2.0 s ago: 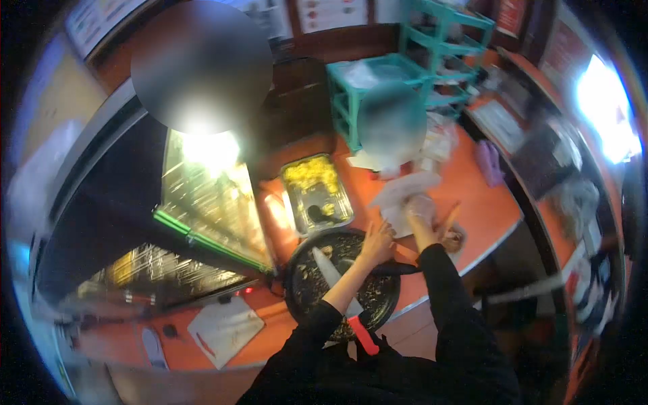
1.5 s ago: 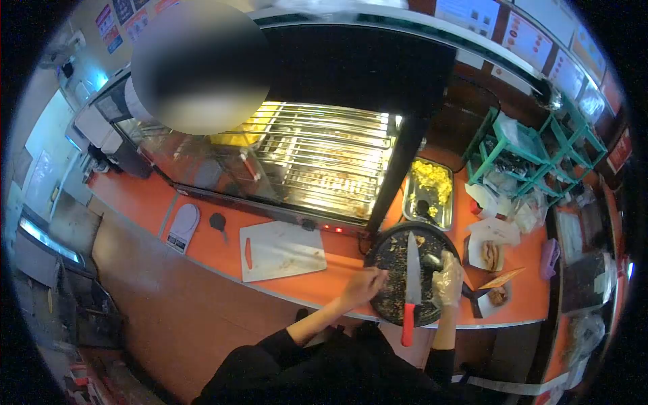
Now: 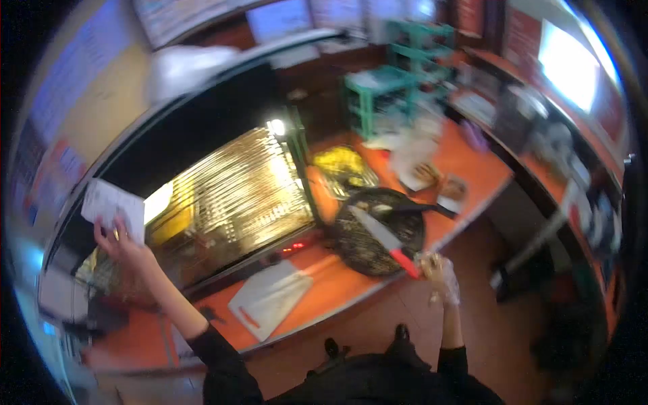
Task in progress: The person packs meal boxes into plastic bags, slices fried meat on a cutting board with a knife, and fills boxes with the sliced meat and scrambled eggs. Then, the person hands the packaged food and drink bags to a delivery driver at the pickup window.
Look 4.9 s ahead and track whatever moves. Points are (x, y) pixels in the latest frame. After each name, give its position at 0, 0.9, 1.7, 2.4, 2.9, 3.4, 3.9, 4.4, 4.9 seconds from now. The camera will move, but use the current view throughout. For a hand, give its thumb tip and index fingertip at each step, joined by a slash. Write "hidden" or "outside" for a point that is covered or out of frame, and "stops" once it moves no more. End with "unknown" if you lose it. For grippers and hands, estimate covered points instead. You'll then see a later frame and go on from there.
white paper receipt: (113, 208) (448, 229) (454, 224) stops
left hand: (126, 214)/(112, 210) (448, 233)/(442, 223) (519, 255)/(511, 256) (540, 248)/(532, 261) (600, 216)/(604, 209) (614, 228)/(616, 226) (596, 204)/(595, 204) (526, 183)/(523, 178) (442, 222)/(434, 217)
right hand: (426, 259)/(423, 259) (453, 209)/(449, 206) (523, 292)/(522, 294) (547, 315)/(544, 316) (565, 306)/(563, 304) (574, 316)/(569, 316) (568, 323)/(564, 325) (560, 265)/(558, 268) (518, 224)/(515, 222)

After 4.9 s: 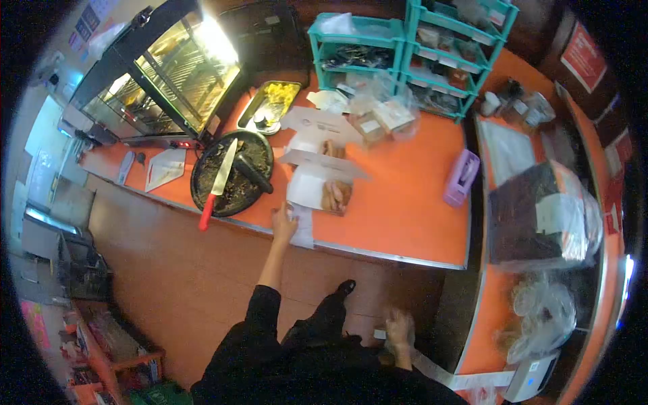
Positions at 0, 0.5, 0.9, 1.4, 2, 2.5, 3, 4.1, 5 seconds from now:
white paper receipt: (302, 226) (296, 233) (337, 265) outside hidden hidden hidden hidden hidden
black serving spoon: (261, 124) (261, 124) hidden hidden hidden hidden hidden hidden (247, 121)
left hand: (293, 215)/(286, 202) (290, 234)/(288, 224) (336, 261)/(340, 242) unknown
right hand: (385, 315)/(390, 311) (330, 215)/(331, 203) (373, 288)/(378, 278) outside outside outside outside outside (254, 124)/(253, 120)

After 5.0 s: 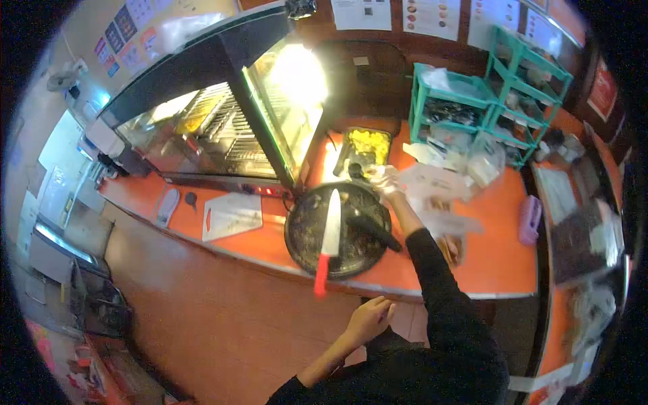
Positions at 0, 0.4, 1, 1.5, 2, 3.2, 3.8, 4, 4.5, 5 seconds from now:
paper meal box with orange lid: (448, 246) (448, 246) (448, 246) (448, 246) (440, 243) (419, 235) (420, 241) (422, 240) (438, 245) (436, 243)
black serving spoon: (359, 172) (360, 160) (363, 159) (370, 148) (443, 213) (380, 161) (381, 164) (383, 156) (429, 182) (453, 241)
scoop of scrambled egg: hidden hidden hidden (365, 134) (441, 199) stops
scoop of scrambled egg: hidden hidden hidden hidden hidden hidden (376, 160) (378, 149) (423, 170) (441, 204)
left hand: (392, 308)/(386, 310) (358, 241)/(358, 246) (358, 210)/(360, 216) (399, 203)/(397, 182) (430, 248)/(437, 243) (396, 224)/(399, 205) (397, 230)/(402, 221) (406, 234)/(413, 228) (420, 230)/(427, 212) (421, 220)/(428, 206)
right hand: (373, 177)/(371, 173) (361, 159)/(356, 147) (366, 159)/(366, 150) (374, 130)/(369, 148) (443, 189)/(444, 196) (380, 161)/(379, 151) (374, 153)/(380, 156) (376, 143)/(377, 152) (432, 161)/(425, 175) (453, 246)/(465, 229)

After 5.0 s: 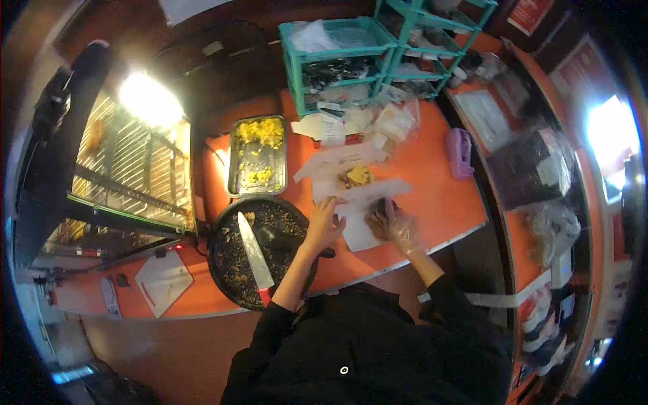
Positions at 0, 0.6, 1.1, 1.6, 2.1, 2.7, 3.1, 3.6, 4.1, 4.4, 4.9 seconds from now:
black serving spoon: (383, 208) (268, 154) (255, 179) (244, 141) (266, 159) (263, 155) (261, 152) stops
scoop of scrambled egg: (358, 190) (387, 209) stops
left hand: (342, 220)/(344, 203) (318, 240)/(318, 230) (300, 244)/(296, 235) (309, 250)/(307, 242) (308, 250)/(308, 246) (276, 251)/(262, 222) (261, 251)/(266, 220) (405, 239)/(407, 229) (416, 213)/(412, 211) (429, 212)/(426, 206) (443, 160)/(435, 147)
right hand: (386, 222)/(393, 201) (283, 167)/(270, 150) (264, 162)/(244, 176) (248, 147)/(237, 148) (269, 160)/(259, 161) (230, 163)/(231, 140) (240, 174)/(263, 136) (437, 97)/(441, 90) (396, 99)/(394, 97) (405, 94)/(402, 93) (457, 106)/(456, 102)

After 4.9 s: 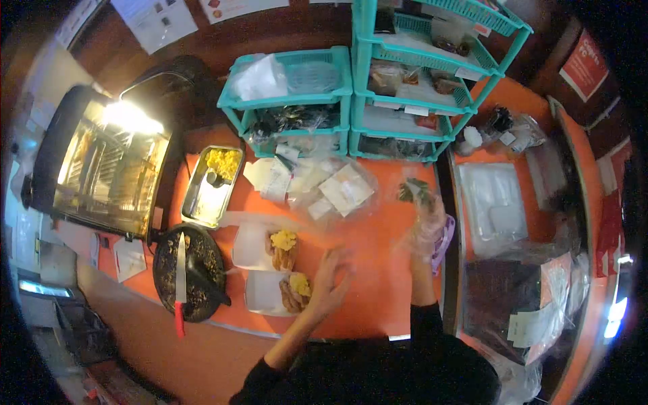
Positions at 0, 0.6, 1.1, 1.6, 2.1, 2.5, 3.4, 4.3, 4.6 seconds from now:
small green sauce packet: (407, 193) (289, 306) (294, 306) (285, 317) hidden hidden hidden hidden hidden
small green sauce packet: (418, 188) (281, 251) (282, 257) (284, 257) (284, 257) (284, 257) (284, 257) hidden hidden
small brown sauce packet: hidden hidden hidden hidden hidden hidden (459, 46) (294, 298) (293, 306)
small brown sauce packet: hidden hidden hidden hidden hidden hidden (471, 43) (272, 253) (272, 263)
left hand: (352, 270)/(350, 250) (289, 311)/(286, 301) (302, 318)/(298, 309) (326, 332)/(324, 323) (318, 306)/(310, 318) (328, 297)/(321, 308) (352, 267)/(349, 261) (298, 301)/(298, 298) (297, 308)/(287, 299)
right hand: (417, 197)/(419, 190) (290, 255)/(277, 250) (297, 258)/(285, 253) (309, 194)/(319, 178) (453, 18)/(466, 15) (463, 27)/(477, 30) (467, 52)/(474, 48) (270, 261)/(265, 254) (272, 267)/(271, 260)

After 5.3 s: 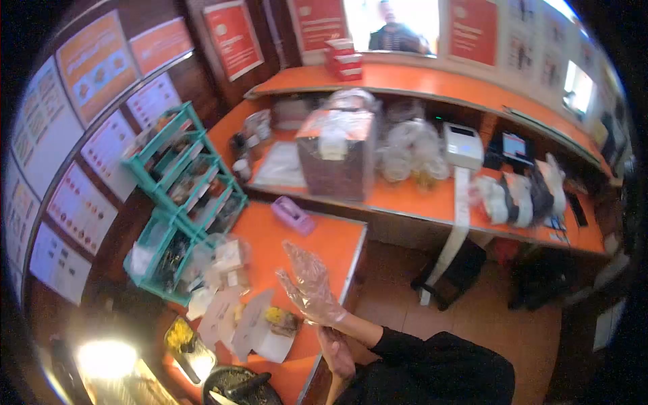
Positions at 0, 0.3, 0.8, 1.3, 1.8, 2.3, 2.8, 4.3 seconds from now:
left hand: (339, 339)/(320, 311) (409, 331)/(404, 299) (536, 302)/(532, 295) (509, 247)/(505, 261) (526, 202)/(524, 184) (553, 186)/(553, 171) (489, 237)/(487, 238) (236, 357)/(227, 366)
right hand: (284, 275)/(290, 248) (407, 263)/(423, 235) (554, 253)/(561, 245) (561, 261)/(556, 262) (561, 267)/(555, 268) (576, 254)/(571, 254) (518, 224)/(512, 222) (361, 266)/(361, 267)

